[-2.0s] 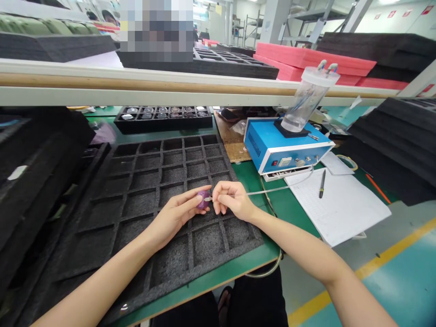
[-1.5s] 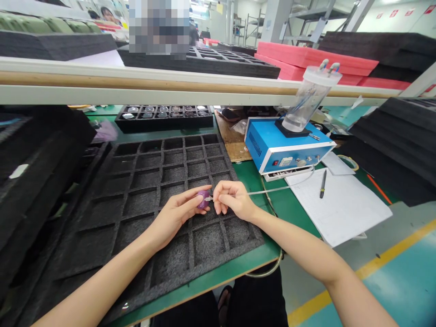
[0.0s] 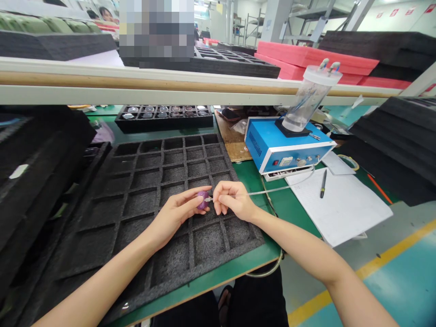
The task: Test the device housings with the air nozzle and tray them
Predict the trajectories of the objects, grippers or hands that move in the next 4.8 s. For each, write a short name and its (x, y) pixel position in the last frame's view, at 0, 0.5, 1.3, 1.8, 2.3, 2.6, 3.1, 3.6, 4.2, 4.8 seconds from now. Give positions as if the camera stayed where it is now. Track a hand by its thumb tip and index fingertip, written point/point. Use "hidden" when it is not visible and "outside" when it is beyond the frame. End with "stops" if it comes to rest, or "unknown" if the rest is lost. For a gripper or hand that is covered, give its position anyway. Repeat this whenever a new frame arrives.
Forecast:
purple device housing: (203, 200) (203, 200) (203, 200) (203, 199) (200, 169) (211, 77) (187, 25) (187, 43) (200, 53) (193, 57)
air nozzle with clear tube: (209, 199) (209, 199) (209, 199) (210, 199) (222, 180) (218, 184) (216, 184) (213, 188) (216, 187) (219, 187)
left hand: (206, 196)/(212, 188) (205, 197)/(212, 188) (205, 197)/(212, 189) (206, 198)/(212, 189) (198, 161)/(211, 166) (219, 82)/(213, 81) (195, 24)/(185, 21) (198, 39)/(196, 43) (200, 51)/(192, 48) unknown
right hand: (218, 201)/(215, 201) (218, 200)/(215, 201) (218, 201)/(215, 201) (219, 199)/(216, 201) (231, 182)/(229, 183) (227, 185)/(224, 187) (223, 185)/(219, 187) (219, 189)/(216, 191) (219, 189)/(217, 191) (223, 188)/(222, 192)

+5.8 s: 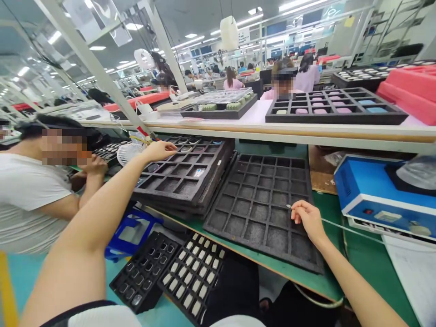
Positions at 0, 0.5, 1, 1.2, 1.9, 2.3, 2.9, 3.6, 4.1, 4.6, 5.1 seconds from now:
purple device housing: hidden hidden hidden (242, 174) (283, 197) (280, 195) (280, 203) (286, 203) stops
left hand: (176, 154)/(176, 150) (206, 150)/(197, 150) unknown

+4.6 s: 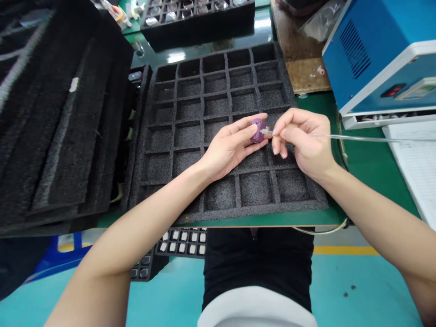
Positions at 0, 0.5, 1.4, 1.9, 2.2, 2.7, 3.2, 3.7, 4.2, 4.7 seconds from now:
air nozzle with clear tube: (266, 132) (269, 131) (270, 130) (268, 130) (269, 129) (269, 130) (268, 130) (269, 130) (269, 129) (282, 116)
right hand: (275, 126)/(276, 137) (278, 131)/(277, 136) (279, 133)/(277, 136) (280, 134)/(276, 135) (280, 133)/(277, 135) (281, 133)/(276, 135) (282, 133)/(277, 135) (282, 132)/(276, 135) (282, 133)/(276, 135) (294, 122)/(289, 125)

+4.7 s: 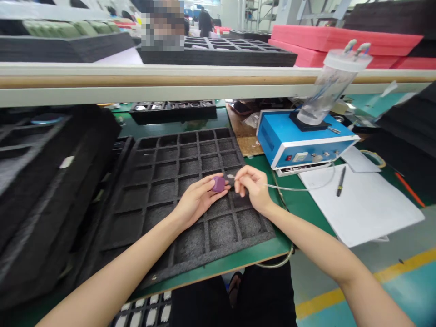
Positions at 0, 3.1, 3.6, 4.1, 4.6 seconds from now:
off-white device housing: hidden hidden (195, 183) (205, 181) (206, 185)
air nozzle with clear tube: (231, 176) (223, 186) (223, 187) (225, 185) (226, 184)
left hand: (216, 181)/(224, 175) outside (175, 180)/(202, 165) (210, 180)/(212, 178) (211, 183)/(213, 183)
right hand: (238, 179)/(236, 181) (229, 184)/(228, 188) (232, 188)/(229, 189) (234, 185)/(231, 188) (234, 185)/(231, 188)

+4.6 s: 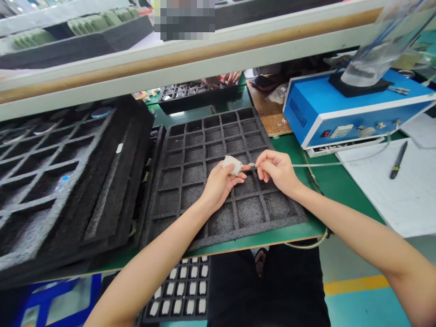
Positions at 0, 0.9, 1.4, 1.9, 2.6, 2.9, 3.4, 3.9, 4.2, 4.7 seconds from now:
off-white device housing: (232, 165) (239, 167) (244, 168) stops
left hand: (237, 163)/(239, 164) (235, 162)/(245, 159) (242, 166)/(249, 157) stops

